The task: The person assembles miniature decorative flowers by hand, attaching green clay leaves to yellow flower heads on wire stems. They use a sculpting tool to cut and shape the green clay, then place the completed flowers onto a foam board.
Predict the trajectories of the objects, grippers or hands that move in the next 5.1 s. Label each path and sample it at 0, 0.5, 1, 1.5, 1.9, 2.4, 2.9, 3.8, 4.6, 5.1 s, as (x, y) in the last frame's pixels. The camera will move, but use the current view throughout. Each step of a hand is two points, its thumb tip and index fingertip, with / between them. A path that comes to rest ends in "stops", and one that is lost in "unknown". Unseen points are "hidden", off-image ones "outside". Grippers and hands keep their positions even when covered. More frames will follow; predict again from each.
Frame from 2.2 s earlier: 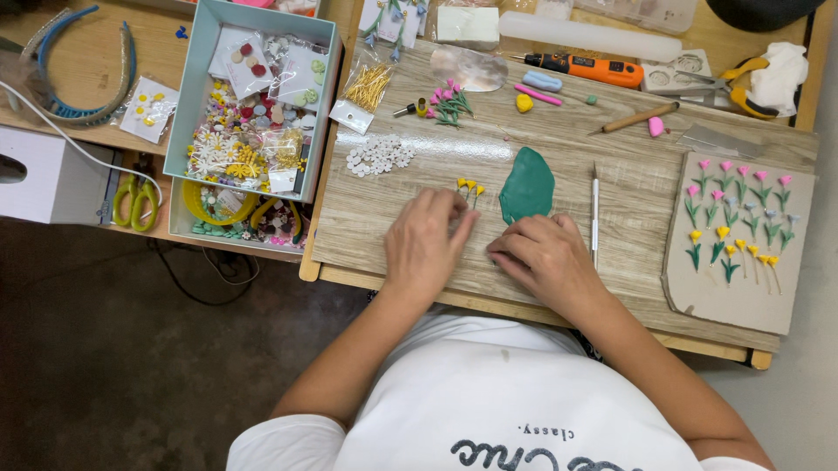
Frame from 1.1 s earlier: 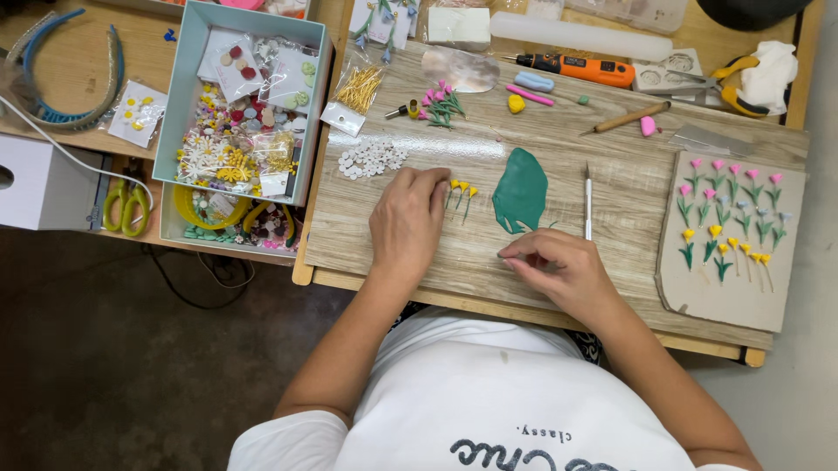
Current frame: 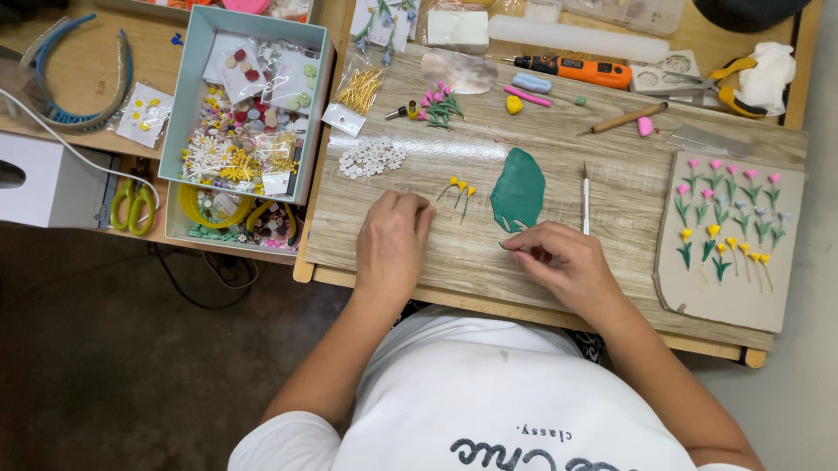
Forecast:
yellow clay flower on wire stem: (449, 187) (461, 193) (495, 187) (581, 202) (565, 198) (566, 199) (585, 212) (591, 213) stops
small green clay leaf: (504, 245) (528, 242) (554, 238) (583, 234) (589, 235) (584, 238) stops
left hand: (431, 214)/(423, 214) (430, 208)/(426, 210) (470, 207)/(468, 206) (575, 223)/(576, 222) (553, 224)/(555, 225) (553, 227)/(553, 226) (563, 238)/(559, 233) (575, 244)/(577, 246) stops
right hand: (514, 253)/(508, 247) (524, 248)/(515, 239) (555, 250)/(549, 243) (598, 229)/(594, 218) (604, 232)/(607, 220) (604, 239)/(599, 224) (596, 236)/(594, 236) (598, 235)/(589, 224) (589, 241)/(591, 227) (586, 241)/(592, 226)

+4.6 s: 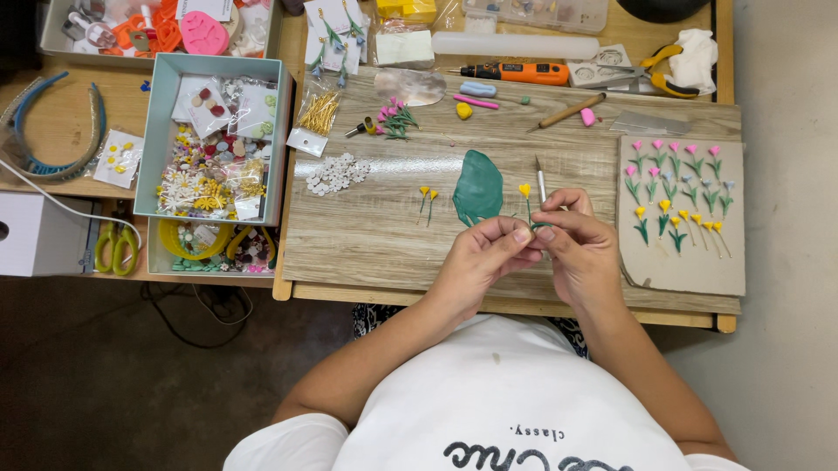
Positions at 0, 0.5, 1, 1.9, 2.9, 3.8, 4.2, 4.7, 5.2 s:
yellow clay flower on wire stem: (526, 198) (524, 199) (530, 214) (554, 221) (549, 225) (552, 222) (548, 222) stops
small green clay leaf: (537, 226) (535, 228) (543, 236) (548, 239) (540, 244) (538, 237) stops
left hand: (528, 231)/(532, 235) (528, 232)/(529, 234) (536, 244)/(535, 243) (537, 253)/(536, 244) (531, 254)/(540, 263) (526, 243)/(534, 244) (528, 245)/(536, 247) stops
right hand: (539, 225)/(539, 212) (537, 226)/(540, 211) (538, 238)/(540, 223) (545, 242)/(546, 237) (557, 228)/(541, 227) (551, 224)/(553, 231) (546, 225)/(551, 231) (542, 225)/(548, 231) (538, 226)/(543, 231)

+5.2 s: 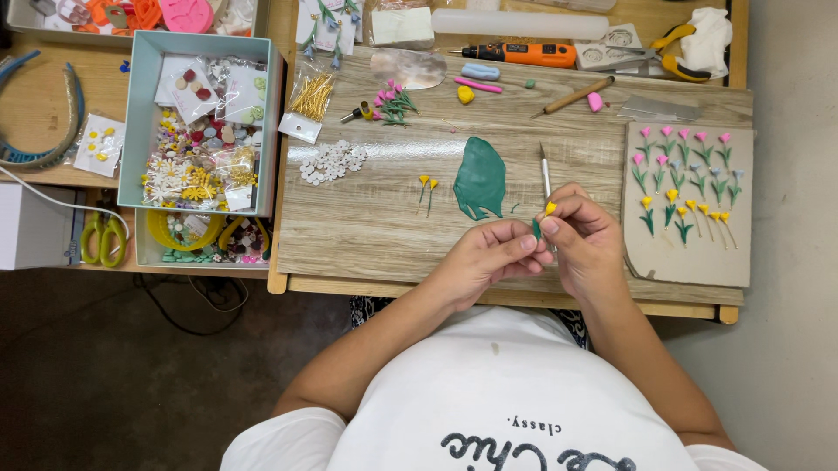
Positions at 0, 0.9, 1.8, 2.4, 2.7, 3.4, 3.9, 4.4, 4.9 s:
yellow clay flower on wire stem: (549, 213) (529, 208) (527, 204) (535, 206) (543, 212) (538, 208) (471, 176) (422, 161) (400, 160)
small green clay leaf: (537, 229) (522, 222) (519, 218) (526, 223) (534, 230) (528, 221) (463, 188) (418, 176) (397, 174)
silver craft knife: (547, 188) (547, 188) (547, 188) (547, 188) (547, 188) (547, 188) (550, 190) (542, 205) (494, 161)
left hand: (535, 240)/(542, 245) (523, 236)/(530, 240) (524, 232)/(524, 226) (529, 236)/(531, 235) (534, 242)/(536, 241) (524, 233)/(529, 228) (461, 199)/(466, 195) (418, 186)/(423, 185) (398, 186)/(403, 184)
right hand: (542, 217)/(548, 222) (576, 208)/(546, 211) (531, 242)/(537, 227) (544, 228)/(526, 214) (540, 223)/(529, 218) (545, 212)/(531, 202) (547, 203)/(563, 206) (537, 209)/(530, 190) (489, 164)/(475, 154)

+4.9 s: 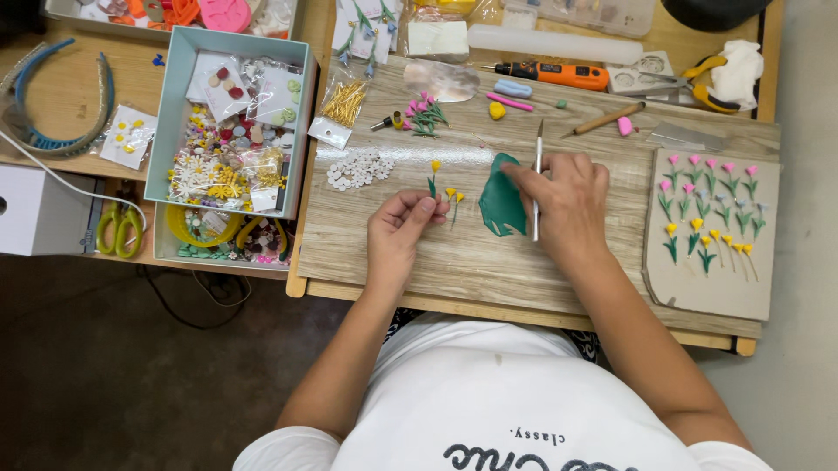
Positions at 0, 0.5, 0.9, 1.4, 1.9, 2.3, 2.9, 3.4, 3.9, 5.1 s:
yellow clay flower on wire stem: (435, 173) (440, 178) (443, 177) (443, 177) (447, 179) (449, 180) stops
small green clay leaf: (431, 187) (438, 190) (439, 190) (439, 191) (442, 193) stops
silver craft knife: (537, 183) (508, 201) (506, 196) (513, 196) (513, 207) (514, 207) (548, 212) (540, 207) (540, 209) (532, 209)
right hand: (522, 182)/(509, 172) (499, 205)/(485, 198) (492, 201)/(488, 197) (498, 198)/(497, 195) (501, 212)/(487, 202) (505, 211)/(487, 195) (510, 203)/(512, 188) (507, 201)/(508, 196) (507, 202)/(509, 197) (501, 200)/(502, 203)

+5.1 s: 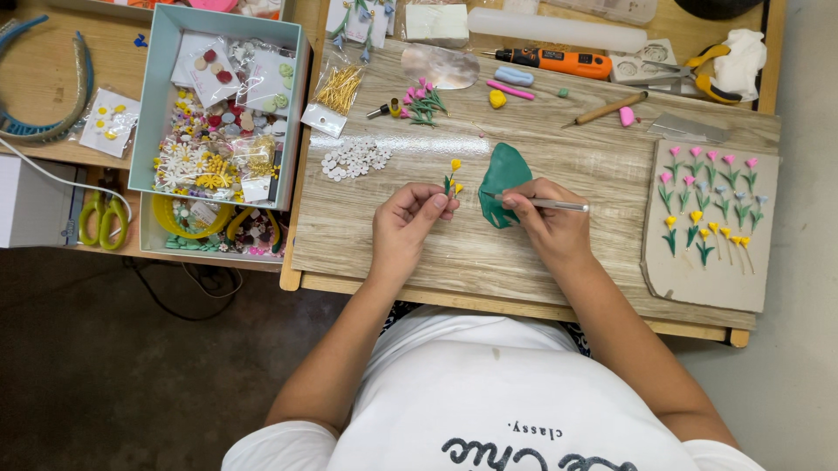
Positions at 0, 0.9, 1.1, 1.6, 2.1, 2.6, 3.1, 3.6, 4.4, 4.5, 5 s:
silver craft knife: (537, 201) (533, 208) (536, 210) (543, 215) (550, 214) (538, 197) (531, 191) (527, 196) (536, 215) (537, 217) (533, 224)
right hand: (502, 192)/(503, 195) (496, 203)/(508, 208) (496, 205)/(506, 212) (503, 206)/(509, 220) (510, 205)/(516, 217) (501, 186)/(508, 198) (493, 183)/(503, 195) (490, 188)/(502, 200) (495, 206)/(506, 216) (496, 207)/(507, 218) (496, 213)/(507, 221)

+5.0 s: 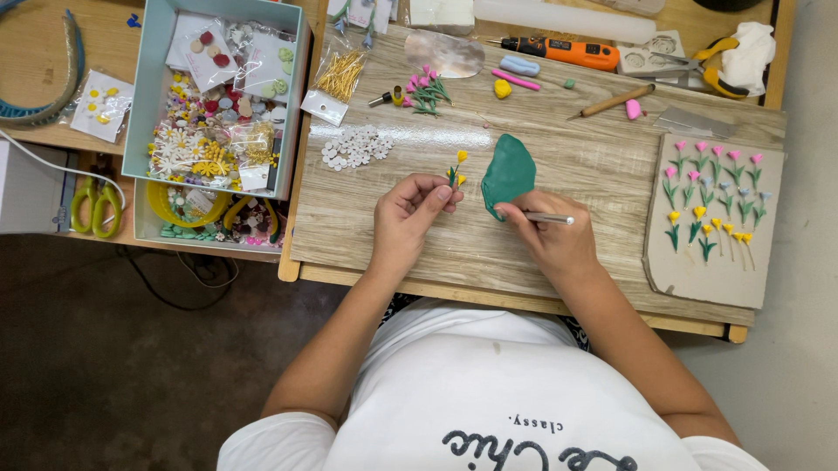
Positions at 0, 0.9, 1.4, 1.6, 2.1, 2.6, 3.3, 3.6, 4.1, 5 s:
yellow clay flower on wire stem: (460, 164) (461, 163) (461, 163) (461, 163) (460, 163) (460, 164) (460, 164) (461, 165) (462, 164) (495, 173)
small green clay leaf: (452, 177) (453, 176) (453, 176) (453, 176) (452, 176) (452, 177) (453, 177) (453, 178) (454, 177) (487, 187)
silver craft knife: (538, 217) (546, 248) (542, 251) (540, 250) (531, 253) (529, 208) (525, 206) (522, 198) (563, 234) (576, 222)
small green clay leaf: hidden hidden hidden hidden hidden hidden hidden hidden (525, 220) (529, 237)
left hand: (450, 188)/(453, 185) (449, 188)/(451, 183) (450, 189)/(453, 184) (450, 188)/(452, 183) (451, 189)/(453, 184) (449, 189)/(452, 185) (450, 190)/(452, 185) (450, 190)/(452, 185) (451, 189)/(453, 185) (482, 199)/(486, 197)
right hand: (501, 206)/(512, 214) (517, 228)/(524, 230) (521, 232)/(526, 236) (520, 230)/(523, 234) (513, 231)/(515, 235) (502, 203)/(500, 193) (497, 203)/(496, 195) (498, 197)/(497, 191) (535, 227)/(533, 222) (585, 222)/(570, 216)

